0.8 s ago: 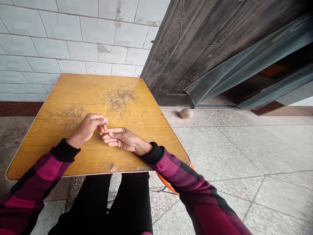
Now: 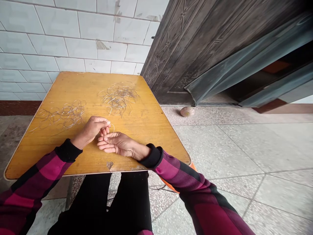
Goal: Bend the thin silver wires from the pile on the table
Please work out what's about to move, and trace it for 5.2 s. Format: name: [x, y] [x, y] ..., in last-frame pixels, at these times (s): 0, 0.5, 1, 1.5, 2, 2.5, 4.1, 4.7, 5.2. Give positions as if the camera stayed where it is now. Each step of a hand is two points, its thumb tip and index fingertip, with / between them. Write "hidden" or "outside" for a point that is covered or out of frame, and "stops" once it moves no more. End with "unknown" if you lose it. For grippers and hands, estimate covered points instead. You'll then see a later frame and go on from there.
thin silver wire: [112, 125] [112, 124] [121, 139] [115, 137] [119, 139] [119, 139] [118, 146] [122, 123] [124, 108]
left hand: [111, 123]/[110, 129] [109, 122]/[107, 128] [119, 138]/[117, 144] [106, 123]/[107, 125] [119, 140]/[114, 124] [118, 137]/[116, 124] [31, 111]/[30, 112] [74, 115]/[77, 117] unknown
right hand: [101, 138]/[99, 139] [117, 125]/[116, 122] [116, 122]/[118, 123] [119, 119]/[120, 121] [124, 118]/[124, 121] [125, 116]/[126, 118] [121, 141]/[121, 142] [126, 127]/[126, 129] [126, 109]/[124, 107]

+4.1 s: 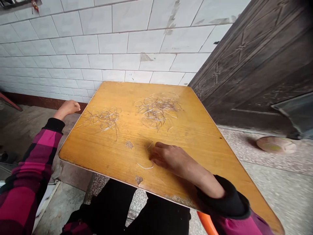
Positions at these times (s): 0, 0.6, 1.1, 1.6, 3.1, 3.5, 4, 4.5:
thin silver wire: [151, 162] [158, 138] [163, 121] hidden hidden hidden hidden hidden
thin silver wire: hidden hidden hidden hidden [145, 148] [149, 147] [148, 135] [142, 136]
left hand: [81, 110]/[80, 111] [112, 119]/[113, 122] unknown
right hand: [155, 157]/[155, 159] [163, 144]/[162, 146] [166, 123]/[163, 120] [161, 128]/[156, 124] [150, 149]/[149, 152] [149, 145]/[150, 148] [151, 135]/[145, 140] [145, 140]/[137, 140]

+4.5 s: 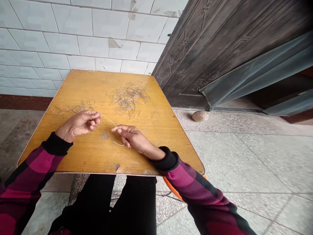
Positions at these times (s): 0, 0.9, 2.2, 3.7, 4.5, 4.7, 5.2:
thin silver wire: [115, 125] [108, 132] [105, 137] [113, 141] [108, 135] stops
left hand: [102, 115]/[98, 117] [102, 118]/[100, 119] [104, 122]/[102, 126] [111, 141]/[104, 144] [107, 131]/[101, 135] [107, 130]/[101, 134] [109, 129]/[102, 133]
right hand: [118, 129]/[111, 130] [116, 139]/[110, 138] [112, 144]/[105, 145] [112, 143]/[116, 147] [121, 142]/[115, 138] [120, 141]/[113, 136] [118, 141]/[112, 138]

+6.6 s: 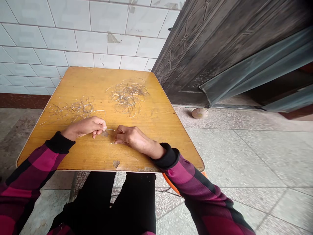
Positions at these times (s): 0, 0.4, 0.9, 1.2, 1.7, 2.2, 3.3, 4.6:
thin silver wire: [110, 130] [114, 131] [117, 135] [117, 135] [117, 135] [115, 132] [121, 131] hidden
left hand: [105, 130]/[103, 132] [106, 120]/[102, 126] [113, 129]/[115, 120] [114, 131]/[114, 120] [116, 133]/[117, 120] [82, 113]/[81, 115] unknown
right hand: [114, 141]/[117, 142] [120, 142]/[124, 143] [116, 147]/[116, 142] [124, 133]/[124, 131] [126, 130]/[126, 129] [116, 152]/[118, 150] [128, 131]/[130, 138] [117, 116]/[114, 114]

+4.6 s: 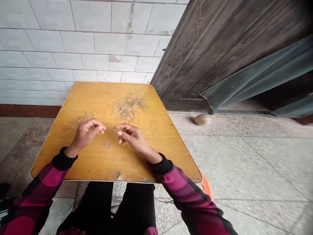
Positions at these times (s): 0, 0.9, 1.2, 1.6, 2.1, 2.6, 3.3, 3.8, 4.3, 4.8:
thin silver wire: [109, 129] [111, 145] [115, 145] [116, 140] [115, 136] [111, 134] [107, 142] [106, 146] [108, 148] [108, 150]
left hand: [102, 126]/[101, 128] [112, 138]/[112, 140] [112, 145]/[112, 149] [112, 140]/[110, 143] [107, 132]/[105, 134] [99, 127]/[98, 129] [101, 129]/[97, 133] [107, 137]/[103, 141] [110, 140]/[106, 144] [112, 143]/[108, 146]
right hand: [118, 133]/[115, 130] [117, 145]/[115, 147] [118, 146]/[118, 148] [118, 141]/[117, 144] [118, 138]/[117, 145] [118, 140]/[113, 138] [115, 149]/[110, 148] [111, 157]/[108, 160] [111, 159]/[107, 163] [111, 160]/[106, 164]

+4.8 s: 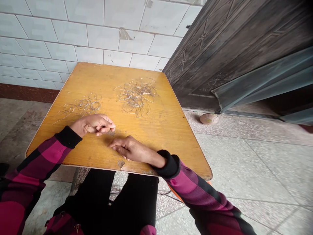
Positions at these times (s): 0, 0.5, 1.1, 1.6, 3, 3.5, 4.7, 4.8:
thin silver wire: [112, 136] [111, 129] [116, 130] [117, 129] [119, 123] [119, 118] stops
left hand: [117, 128]/[113, 132] [112, 109]/[111, 121] [118, 132]/[111, 136] [118, 129]/[112, 135] [116, 122]/[117, 125] [116, 119]/[118, 120] [115, 117]/[116, 118] [115, 116]/[116, 118]
right hand: [115, 147]/[109, 151] [115, 140]/[109, 139] [119, 135]/[116, 137] [123, 131]/[119, 135] [125, 123]/[122, 126] [126, 125]/[121, 121] [121, 133]/[116, 129] [120, 135]/[115, 130]

